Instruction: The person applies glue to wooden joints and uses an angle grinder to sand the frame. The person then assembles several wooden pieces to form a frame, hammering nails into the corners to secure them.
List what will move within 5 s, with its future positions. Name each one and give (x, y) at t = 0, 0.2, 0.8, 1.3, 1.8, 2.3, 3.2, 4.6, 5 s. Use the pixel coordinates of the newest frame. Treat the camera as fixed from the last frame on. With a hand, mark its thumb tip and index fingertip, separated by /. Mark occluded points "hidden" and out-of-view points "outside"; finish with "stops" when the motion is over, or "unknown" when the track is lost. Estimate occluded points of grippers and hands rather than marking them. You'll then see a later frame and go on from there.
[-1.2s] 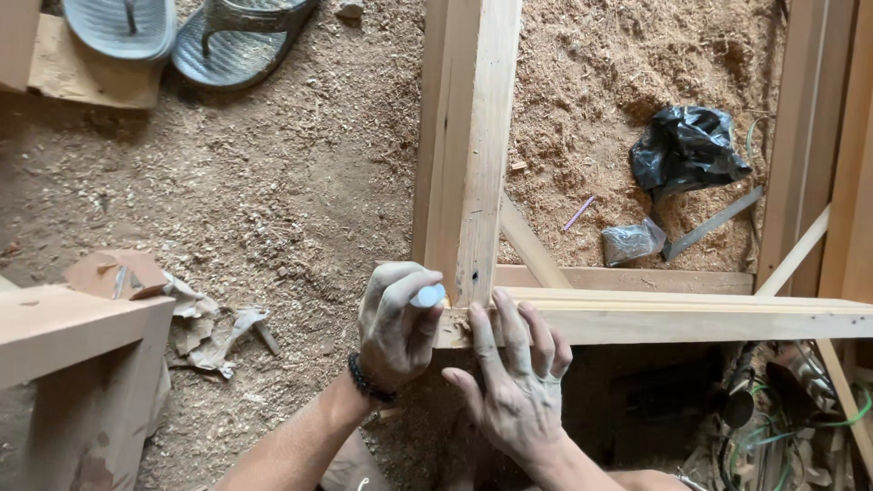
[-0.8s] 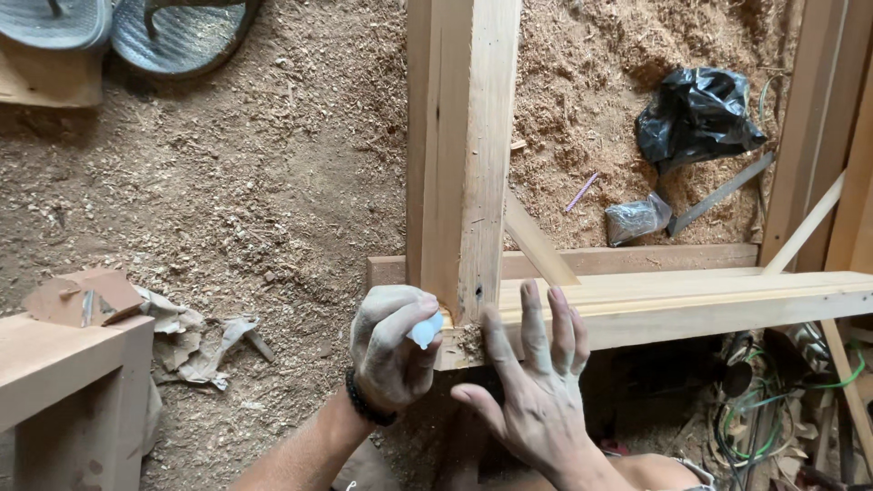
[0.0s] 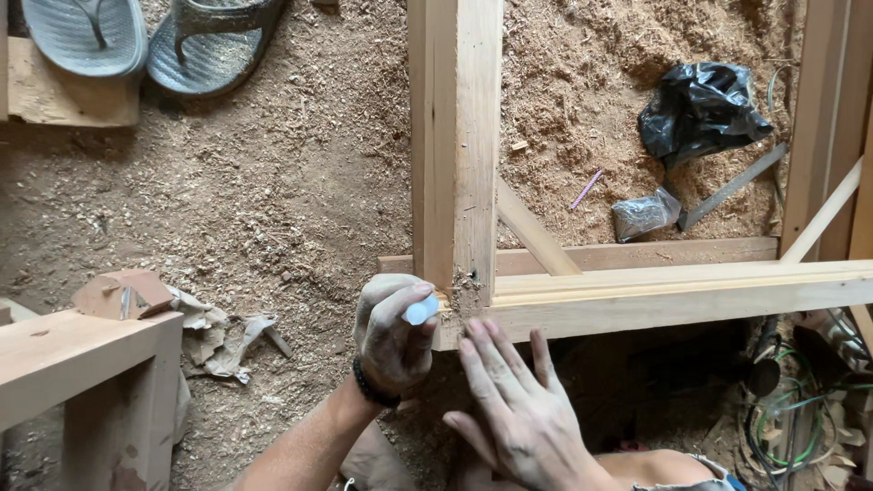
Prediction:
small white plastic glue bottle: (420, 310) (407, 313) (427, 318) (419, 320) (477, 336) (552, 289) (565, 328) (584, 301) (562, 297)
left hand: (429, 330)/(424, 299) (416, 334)/(409, 301) (432, 341)/(429, 306) (426, 342)/(422, 308) (473, 351)/(488, 322) (485, 422)/(486, 318) (460, 346)/(462, 335) (504, 390)/(501, 298) (478, 379)/(503, 335)
right hand: (446, 419)/(465, 352) (434, 372)/(454, 293) (447, 385)/(468, 309) (454, 419)/(470, 342) (487, 381)/(505, 321) (539, 308)/(541, 299) (555, 345)/(556, 325) (570, 321)/(575, 297) (547, 312)/(559, 292)

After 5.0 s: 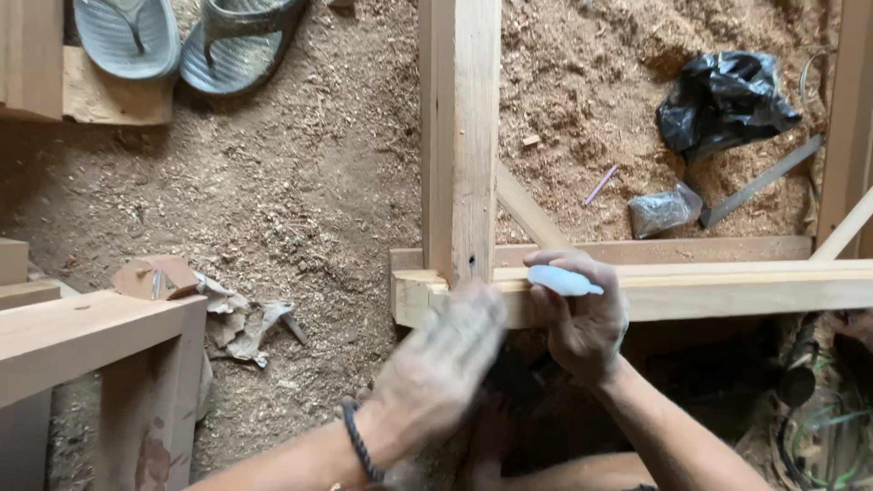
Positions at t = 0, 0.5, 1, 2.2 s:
small white plastic glue bottle: (561, 281) (529, 315) (549, 301) (547, 293)
left hand: (479, 361)/(504, 319) (455, 330)/(439, 284) (406, 401)/(404, 383) (458, 403)/(458, 403)
right hand: (545, 295)/(558, 276) (520, 326)/(528, 314) (534, 321)/(553, 297) (532, 311)/(555, 293)

